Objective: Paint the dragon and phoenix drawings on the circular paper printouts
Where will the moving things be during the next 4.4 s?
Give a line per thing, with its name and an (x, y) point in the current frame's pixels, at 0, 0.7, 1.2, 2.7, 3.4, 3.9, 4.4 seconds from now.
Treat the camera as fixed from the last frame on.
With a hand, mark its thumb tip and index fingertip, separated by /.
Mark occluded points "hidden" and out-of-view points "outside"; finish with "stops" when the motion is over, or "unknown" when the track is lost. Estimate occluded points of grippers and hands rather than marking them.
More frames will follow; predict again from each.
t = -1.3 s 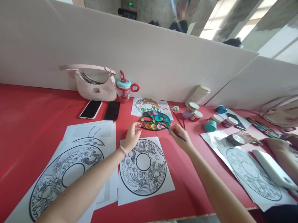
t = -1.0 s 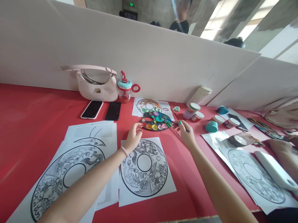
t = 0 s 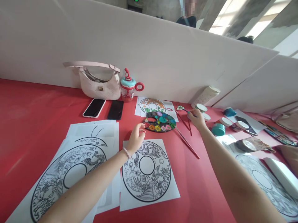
blue-handled paintbrush: (191, 113) (190, 117) (196, 116) (194, 128) (192, 130) (205, 134) hidden
right hand: (189, 112)/(190, 113) (187, 116)/(187, 117) (206, 111)/(195, 115) (200, 119)/(194, 127) (195, 124)/(190, 131) (210, 130)/(199, 131) unknown

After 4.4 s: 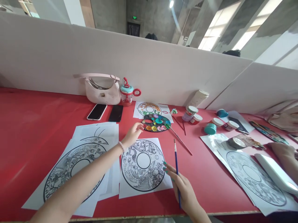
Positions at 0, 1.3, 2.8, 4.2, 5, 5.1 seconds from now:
blue-handled paintbrush: hidden (175, 168) (165, 174) stops
small dragon and phoenix printout: (143, 162) (148, 162) (151, 166) stops
left hand: (140, 130)/(143, 127) (134, 163)/(141, 149) (135, 167)/(141, 147) stops

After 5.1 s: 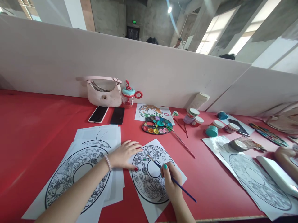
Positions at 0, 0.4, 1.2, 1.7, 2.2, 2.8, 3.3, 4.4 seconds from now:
blue-handled paintbrush: (172, 178) (171, 179) (171, 179) (171, 180) (183, 169) (167, 171) (164, 168) (165, 170)
right hand: (163, 165)/(163, 176) (162, 165)/(163, 176) (163, 165)/(164, 177) (163, 165)/(164, 178) (169, 156)/(174, 168) (158, 167)/(163, 172) (158, 162)/(162, 169) (158, 167)/(164, 172)

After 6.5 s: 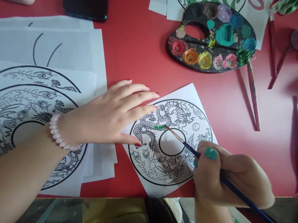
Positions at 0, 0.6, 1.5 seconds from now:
blue-handled paintbrush: (218, 173) (219, 175) (205, 178)
right hand: (194, 149)/(208, 172) (196, 151)/(207, 170) (188, 155)/(206, 183)

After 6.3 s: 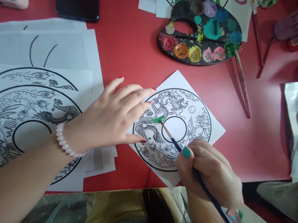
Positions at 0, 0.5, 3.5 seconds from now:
blue-handled paintbrush: (195, 172) (202, 170) hidden
left hand: (144, 130)/(151, 109) (145, 131)/(151, 110) (151, 130)/(154, 108)

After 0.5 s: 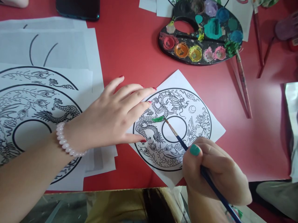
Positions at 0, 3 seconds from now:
left hand: (145, 131)/(152, 109) (151, 129)/(154, 108)

